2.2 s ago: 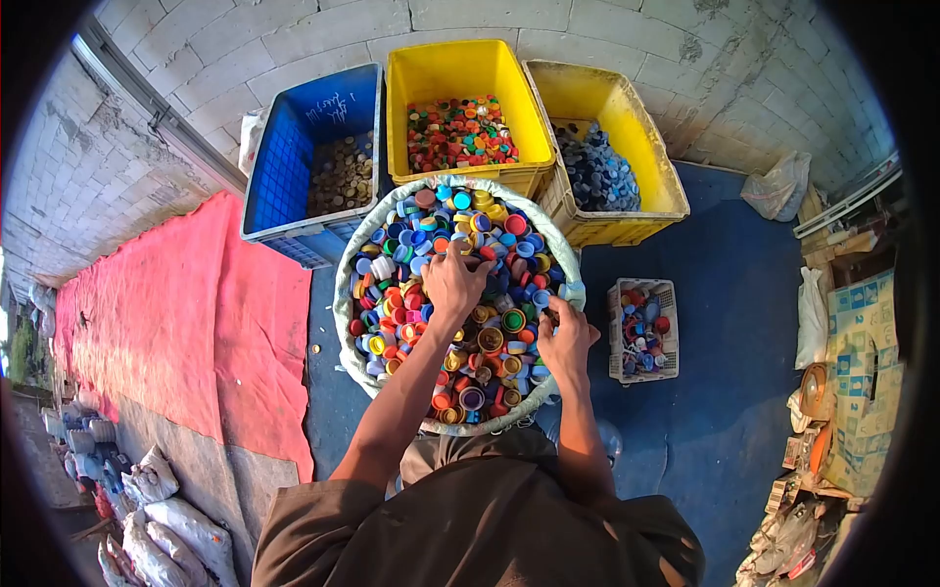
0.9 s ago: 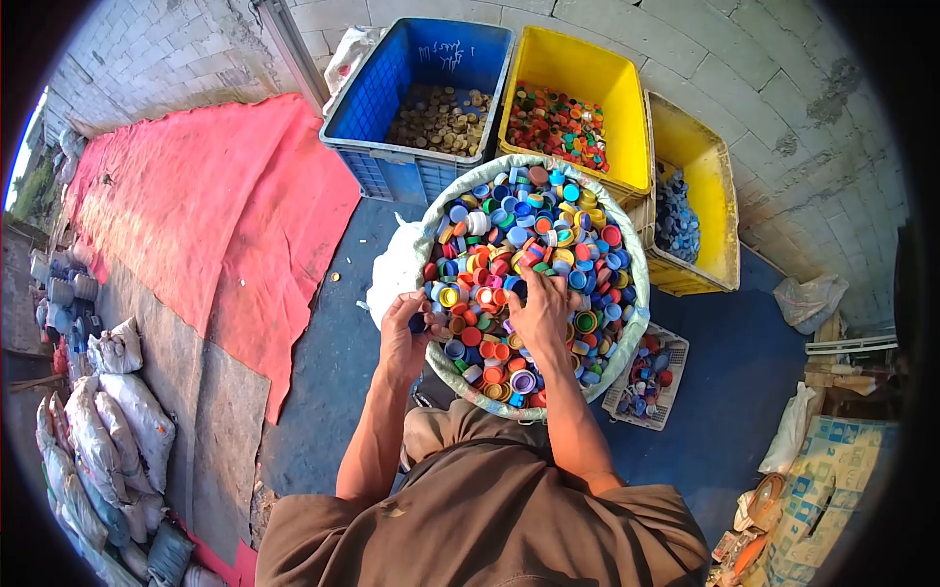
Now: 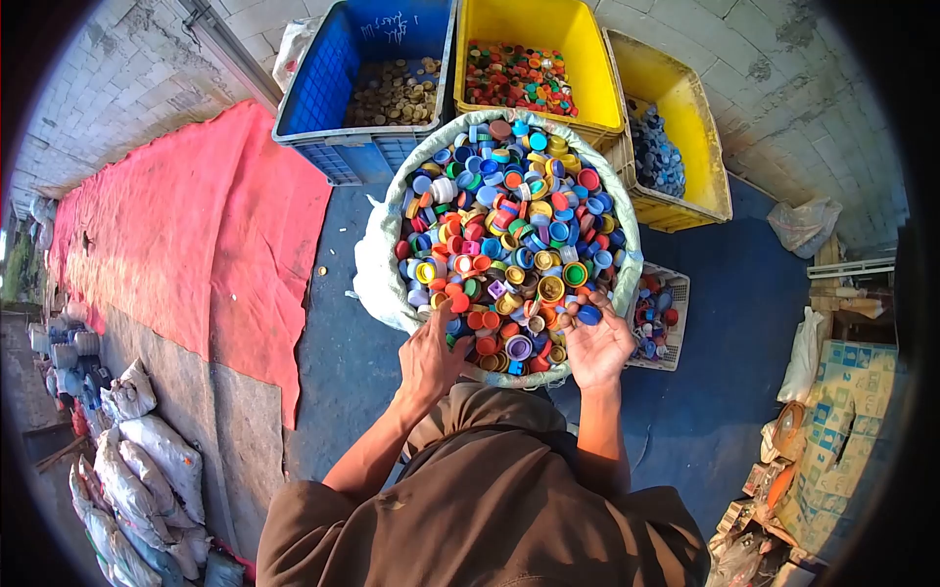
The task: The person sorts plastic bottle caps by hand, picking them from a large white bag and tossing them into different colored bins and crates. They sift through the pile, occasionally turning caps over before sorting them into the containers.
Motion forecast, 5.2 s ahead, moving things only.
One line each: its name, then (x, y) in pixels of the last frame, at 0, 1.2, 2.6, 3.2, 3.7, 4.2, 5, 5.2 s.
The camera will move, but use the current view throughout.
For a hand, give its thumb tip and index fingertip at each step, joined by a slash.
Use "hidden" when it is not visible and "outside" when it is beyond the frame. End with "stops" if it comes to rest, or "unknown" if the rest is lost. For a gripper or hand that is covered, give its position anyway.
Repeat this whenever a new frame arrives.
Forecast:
dark blue bottle caps: hidden hidden (529, 310) (554, 292) (640, 256) hidden hidden hidden
dark blue bottle cap: (589, 314) hidden (547, 298) (653, 304) (672, 285) hidden hidden hidden
left hand: (468, 339)/(448, 299) (452, 294)/(453, 280) (536, 274)/(544, 285) (552, 260)/(573, 265) (638, 225)/(651, 243) (648, 112)/(638, 146) (481, 280)/(478, 278) (481, 307)/(476, 302)
right hand: (612, 313)/(597, 294) (533, 349)/(554, 333) (550, 300)/(557, 282) (642, 285)/(643, 272) (672, 300)/(670, 274) (695, 223)/(696, 216) (578, 275)/(594, 262) (555, 271)/(571, 250)

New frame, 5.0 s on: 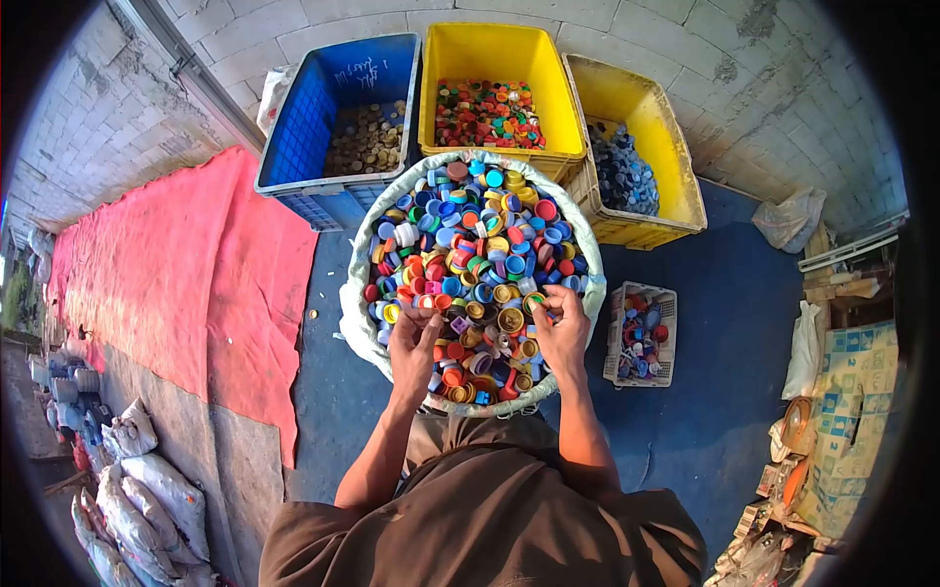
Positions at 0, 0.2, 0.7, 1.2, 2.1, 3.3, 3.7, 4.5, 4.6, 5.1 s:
large gold bottle cap: (511, 320) (511, 320) (511, 320) (511, 320) (511, 320) (511, 320) (511, 321) (441, 321) (439, 324) (410, 311)
small gold bottle cap: hidden hidden hidden hidden hidden hidden hidden (429, 342) (428, 345) (402, 335)
gold bottle caps: hidden hidden hidden (523, 289) hidden (575, 310) (579, 353) (547, 337) (543, 335) (521, 324)
left hand: (436, 317)/(435, 315) (439, 342)/(436, 338) (442, 341)/(436, 333) (466, 325)/(450, 303) (482, 313)/(466, 288) (501, 320)/(491, 300) (510, 317)/(503, 302) (424, 309)/(447, 306) (419, 309)/(445, 305) (373, 299)/(412, 294)
right hand: (534, 305)/(548, 291) (512, 303)/(525, 281) (505, 296)/(515, 274) (526, 285)/(540, 270) (598, 327)/(593, 322) (577, 310)/(586, 294) (595, 353)/(590, 327) (526, 362)/(537, 331) (526, 361)/(535, 332) (533, 315)/(521, 302)

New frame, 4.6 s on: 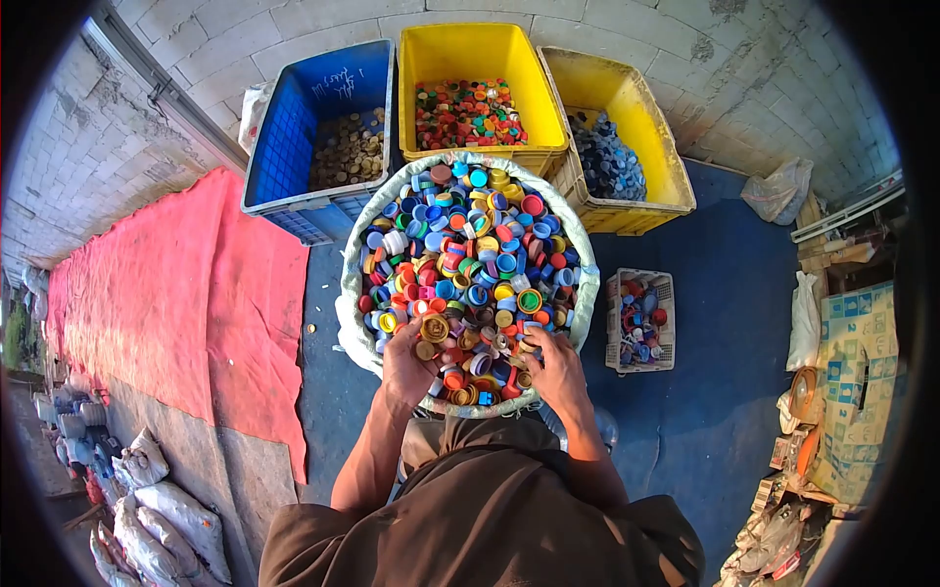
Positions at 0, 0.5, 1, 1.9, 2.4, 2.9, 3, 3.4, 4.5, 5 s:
large gold bottle cap: (435, 329) (401, 318) (328, 221) hidden hidden hidden hidden hidden hidden hidden
small gold bottle cap: (426, 351) (399, 343) (330, 238) hidden hidden hidden hidden hidden hidden hidden
gold bottle caps: (539, 331) (516, 322) (368, 213) hidden hidden hidden hidden hidden hidden hidden
blue bottle caps: hidden hidden hidden hidden hidden hidden hidden hidden (381, 326) (336, 357)
left hand: (413, 316)/(439, 310) (367, 310)/(405, 302) (292, 215)/(334, 209) (367, 322)/(350, 298) (397, 331)/(369, 298) (402, 327)/(377, 299) (402, 327)/(380, 301) (400, 329)/(386, 306) (390, 336)/(370, 308) (324, 345)/(341, 338)
right hand: (525, 359)/(531, 329) (527, 313)/(515, 300) (384, 200)/(368, 201) (460, 299)/(458, 265) (452, 351)/(458, 317) (465, 346)/(477, 317) (462, 347)/(475, 317) (456, 356)/(464, 325) (463, 356)/(466, 327) (386, 329)/(379, 299)

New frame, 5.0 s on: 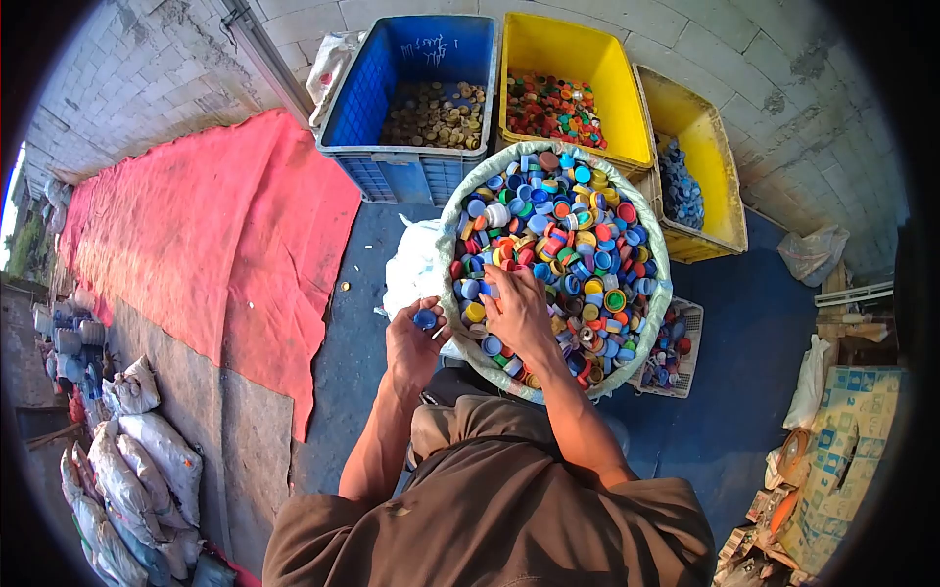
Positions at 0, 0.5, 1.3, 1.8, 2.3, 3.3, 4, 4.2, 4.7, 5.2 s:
blue bottle caps: (426, 318) (425, 335) (473, 315) (464, 310) (468, 321) hidden hidden hidden hidden hidden
light blue bottle caps: (486, 289) (518, 300) (572, 318) (554, 354) hidden hidden (590, 343) (598, 342) stops
left hand: (416, 304)/(434, 300) (427, 320)/(433, 313) (473, 325)/(469, 307) (479, 311)/(467, 297) (460, 299)/(474, 303) (488, 316)/(491, 331) (553, 328)/(551, 318) (559, 307)/(548, 291) (573, 313)/(571, 318) (576, 304)/(573, 310)
right hand: (485, 299)/(487, 268) (465, 298)/(468, 262) (587, 313)/(576, 294) (539, 348)/(546, 333) (523, 348)/(538, 333) (524, 344)/(541, 333) (552, 338)/(575, 297) (559, 336)/(586, 294) (565, 327)/(593, 291) (568, 325)/(587, 293)

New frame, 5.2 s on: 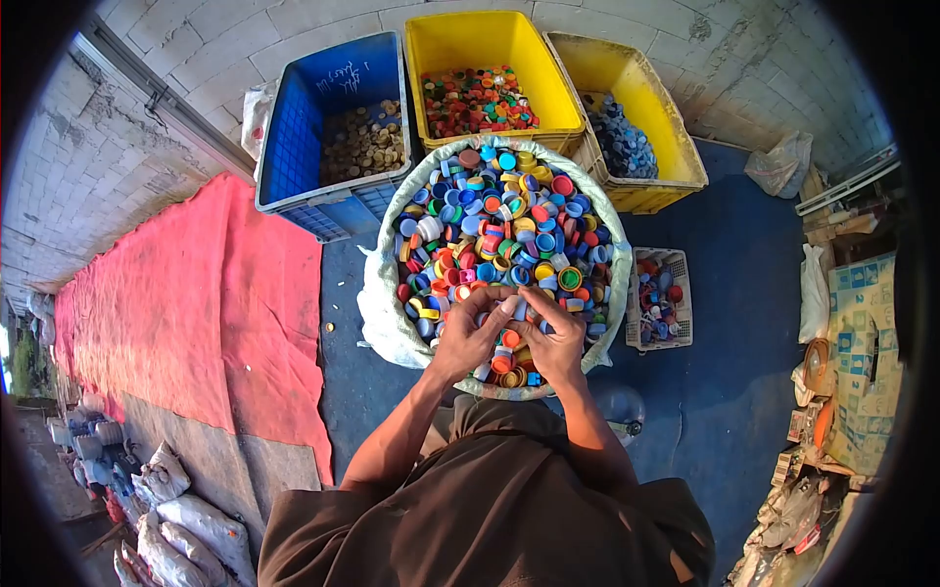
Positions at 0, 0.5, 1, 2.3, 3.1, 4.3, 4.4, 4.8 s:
pale blue cap with orange insert: (519, 310) (516, 316) (567, 301) (495, 315) (489, 311) (483, 301) (488, 303) (494, 311)
left hand: (511, 300)/(514, 305) (509, 300)/(506, 310) (472, 271)/(502, 288) (472, 297)/(502, 301) (472, 297)/(497, 294) (461, 280)/(490, 284) (467, 284)/(496, 290) (483, 285)/(502, 309)
right hand: (516, 320)/(524, 285) (516, 330)/(519, 303) (563, 302)/(566, 291) (494, 336)/(503, 302) (491, 331)/(508, 309) (491, 323)/(501, 295) stops

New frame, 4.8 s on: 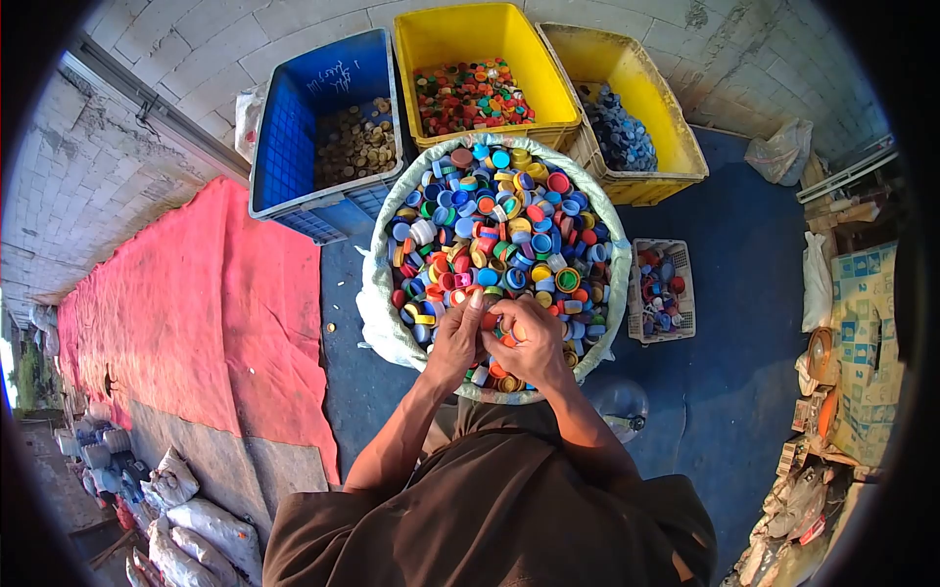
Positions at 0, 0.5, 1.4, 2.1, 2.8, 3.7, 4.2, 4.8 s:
blue bottle caps: hidden hidden (460, 327) (450, 331) (441, 334) (410, 345) (478, 322) (613, 329)
light blue bottle caps: hidden hidden hidden hidden hidden hidden (541, 352) (652, 344)
pale blue cap with orange insert: (488, 320) (505, 318) (533, 315) (503, 342) hidden hidden hidden hidden
left hand: (475, 294)/(497, 316) (466, 277)/(477, 316) (454, 285)/(473, 307) (487, 326)/(502, 328) (441, 292)/(446, 296) (404, 317)/(410, 309) (486, 309)/(491, 281) (621, 306)/(624, 296)
right hand: (486, 330)/(492, 306) (484, 337)/(494, 306) (512, 326)/(528, 296) (487, 352)/(525, 286) (538, 321)/(544, 307) (453, 364)/(459, 341) (547, 336)/(537, 329) (660, 348)/(655, 326)

